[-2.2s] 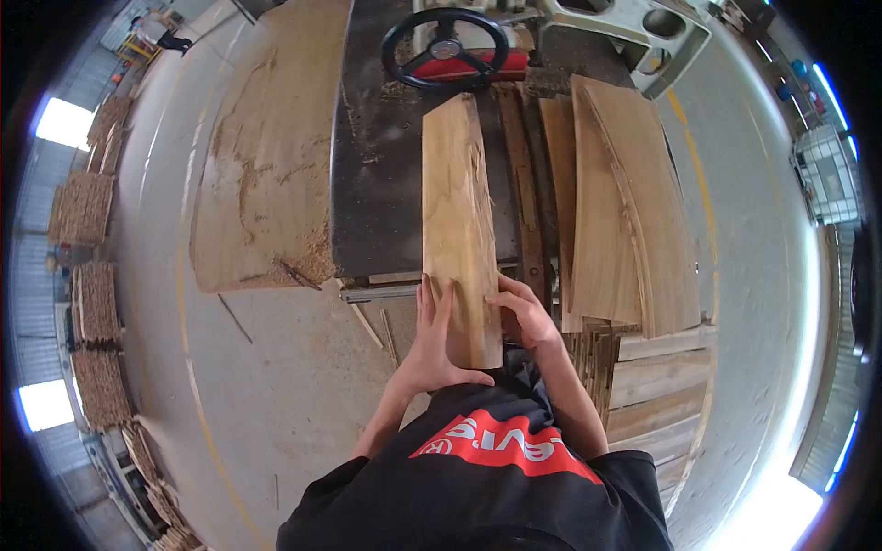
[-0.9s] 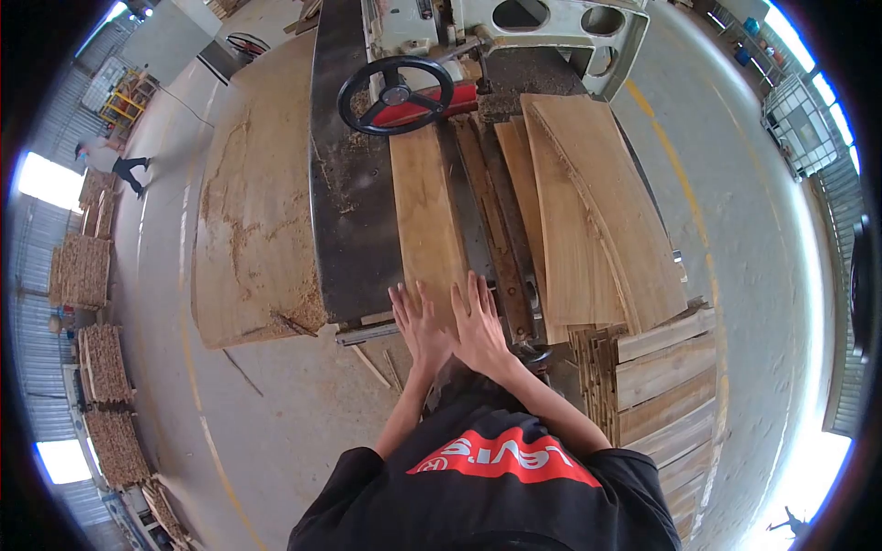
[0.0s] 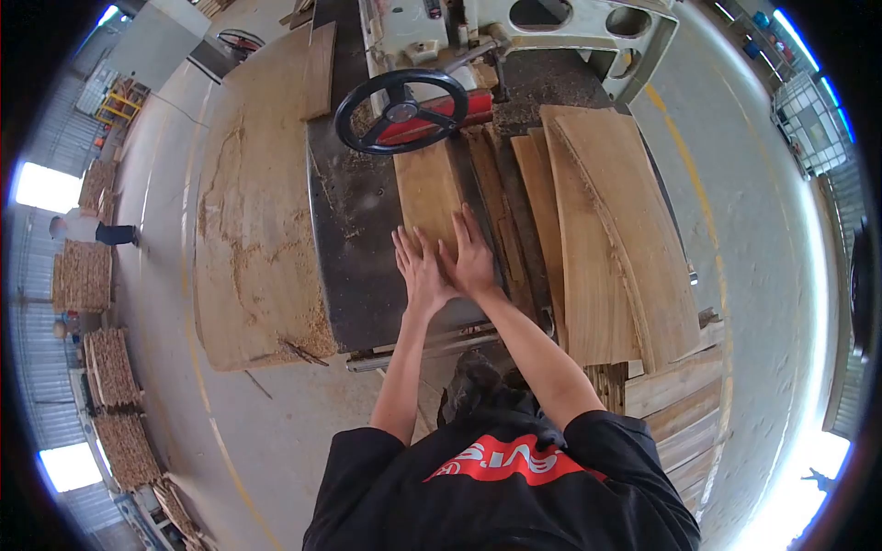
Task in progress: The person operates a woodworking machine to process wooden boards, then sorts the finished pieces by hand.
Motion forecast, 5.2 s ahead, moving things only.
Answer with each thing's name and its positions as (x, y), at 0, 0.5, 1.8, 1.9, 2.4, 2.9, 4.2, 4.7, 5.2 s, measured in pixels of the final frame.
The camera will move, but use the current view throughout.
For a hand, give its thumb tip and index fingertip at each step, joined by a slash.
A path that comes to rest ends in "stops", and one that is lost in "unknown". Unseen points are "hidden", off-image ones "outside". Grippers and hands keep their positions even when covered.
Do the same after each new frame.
narrow reddish-brown wooden plank: (318, 69) (318, 69) (355, 366) (362, 381) (373, 343) (442, 321) (482, 229) (474, 199) (465, 170)
left hand: (470, 284)/(414, 228) (405, 214)/(363, 176) (386, 411)/(402, 379) (393, 424)/(412, 390) (415, 418)/(395, 401) (450, 402)/(413, 380) (478, 315)/(469, 273) (464, 250)/(447, 212) (468, 244)/(444, 209)
right hand: (445, 243)/(459, 211) (453, 253)/(462, 223) (456, 263)/(455, 248) (469, 262)/(461, 252) (494, 244)/(493, 246) (486, 250)/(496, 243) (498, 252)/(500, 252) (497, 259)/(492, 260) (620, 287)/(625, 282)

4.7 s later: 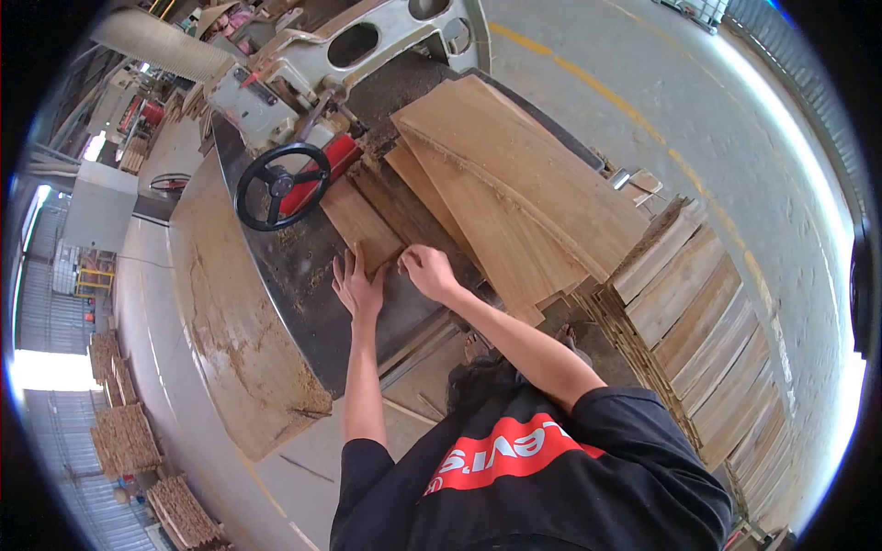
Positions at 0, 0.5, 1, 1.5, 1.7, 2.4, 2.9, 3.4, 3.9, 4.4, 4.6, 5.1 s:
narrow reddish-brown wooden plank: (357, 220) (321, 203) (321, 203) hidden hidden hidden hidden hidden hidden hidden hidden hidden
right hand: (403, 257)/(402, 261) (487, 215)/(497, 208) (542, 207)/(568, 161) (546, 228)/(583, 167) stops

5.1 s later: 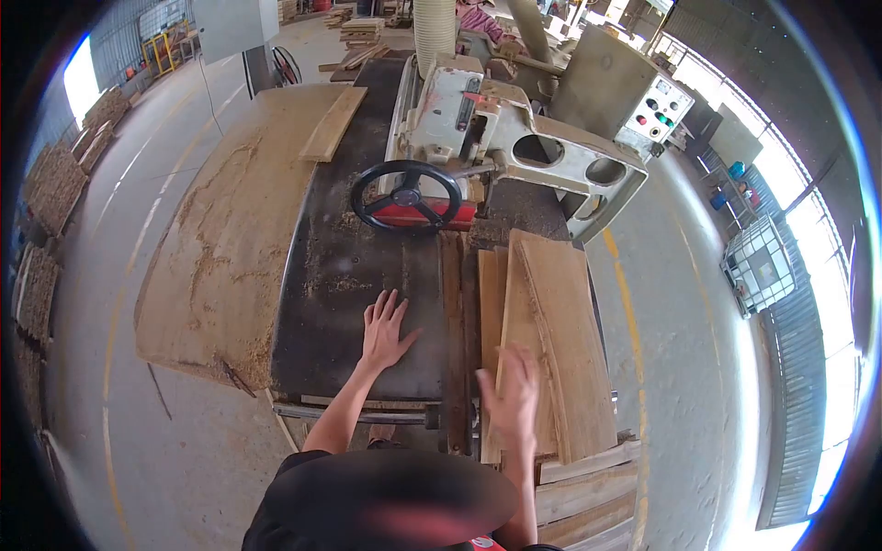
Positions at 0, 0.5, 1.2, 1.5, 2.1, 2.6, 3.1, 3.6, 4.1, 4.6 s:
narrow pale yellowish wooden plank: (333, 121) (333, 121) (325, 133) (320, 175) (324, 270) (327, 366) (350, 368) (413, 353) (422, 327) (420, 291)
left hand: (417, 329)/(405, 300) (348, 240)/(342, 229) (349, 186)/(333, 167) (342, 250)/(318, 230) (331, 316)/(325, 298) (305, 389)/(355, 377) (364, 398)/(348, 387) (416, 421)/(399, 377) (415, 451)/(414, 375) (409, 373)/(415, 297)
right hand: (482, 376)/(505, 350) (393, 368)/(412, 346) (396, 363)/(415, 349) (396, 368)/(414, 350) (399, 373)/(410, 353) (399, 370)/(408, 351) (414, 396)/(422, 376) (428, 401)/(451, 370) (423, 397)/(447, 368) (417, 397)/(447, 364)

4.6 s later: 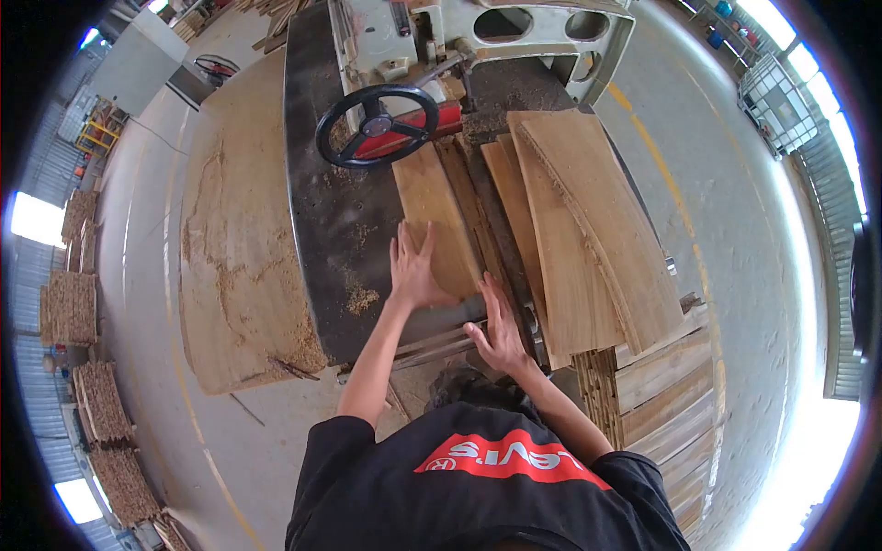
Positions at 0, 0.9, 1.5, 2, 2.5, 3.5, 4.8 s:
narrow pale yellowish wooden plank: (431, 214) (246, 318) stops
tapered brown board with bark edge: (602, 220) (602, 220) (603, 228) (565, 268) (398, 334) (433, 296) (417, 197)
left hand: (452, 300)/(429, 221) (439, 244)/(398, 214) (435, 246)/(414, 232) (480, 363)/(490, 343) (393, 409)/(400, 398) (466, 404)/(428, 361) (417, 263)/(392, 231)
right hand: (465, 326)/(485, 281) (605, 270)/(646, 229) (592, 306)/(636, 245) (636, 315)/(591, 293) (439, 354)/(435, 357) (447, 387)/(441, 351) (425, 246)/(424, 236)

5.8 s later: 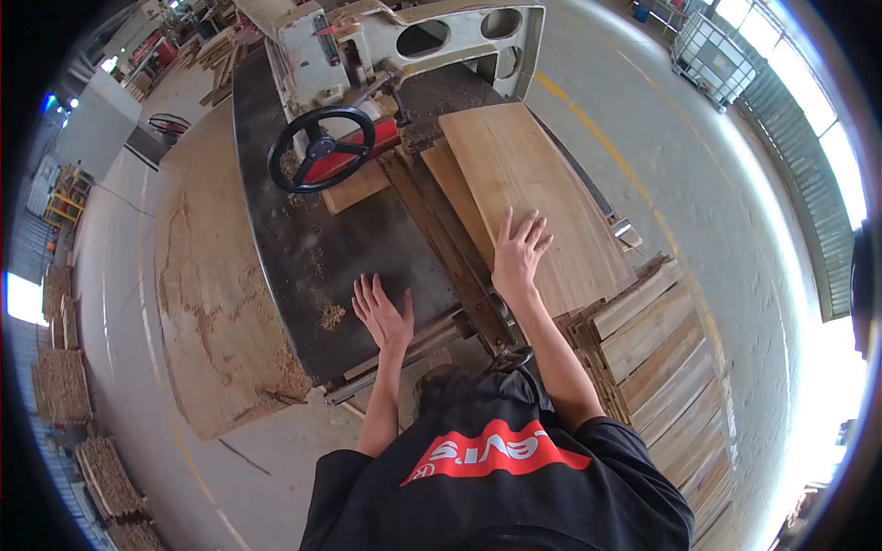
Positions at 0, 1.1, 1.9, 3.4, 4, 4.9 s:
narrow pale yellowish wooden plank: hidden (229, 263) (229, 263) (229, 263) (227, 256) (362, 290)
wide light tan wooden board: (535, 200) (388, 366) (392, 326) (317, 228) (301, 198) (266, 158)
left hand: (404, 292)/(374, 274) (373, 413)/(370, 394) (453, 416)/(398, 375) (349, 291)/(317, 266) (250, 289)/(247, 293) (396, 338)/(395, 326)
right hand: (508, 258)/(514, 210) (450, 350)/(430, 323) (452, 331)/(452, 294) (384, 251)/(380, 243) (363, 224)/(362, 206) (451, 376)/(453, 361)

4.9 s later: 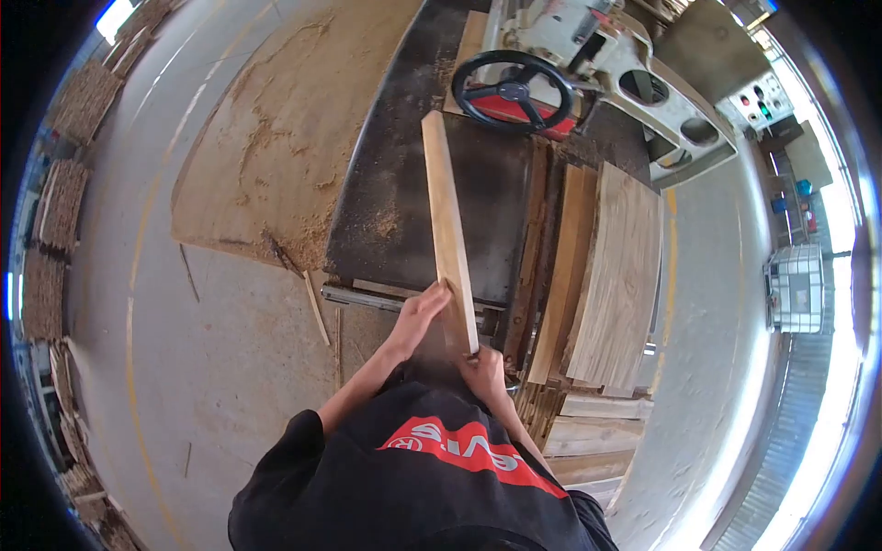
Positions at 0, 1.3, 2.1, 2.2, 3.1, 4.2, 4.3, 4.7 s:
narrow pale yellowish wooden plank: (449, 231) (515, 197) (522, 171) (523, 167) hidden hidden hidden hidden
tapered brown board with bark edge: hidden (371, 73) hidden hidden (389, 179) (476, 256) (489, 250) (511, 244)
left hand: (445, 294)/(444, 280) (510, 243)/(501, 212) (364, 122)/(342, 127) (359, 124)/(338, 112) (357, 220)/(407, 210) (450, 353)/(425, 308) (454, 349)/(432, 304) (480, 347)/(458, 294)
right hand: (453, 357)/(461, 345) (492, 263)/(471, 271) (491, 210)/(473, 212) (496, 199)/(476, 199) (473, 249)/(472, 246) (446, 363)/(436, 357) (456, 358)/(442, 354) (468, 340)/(451, 342)

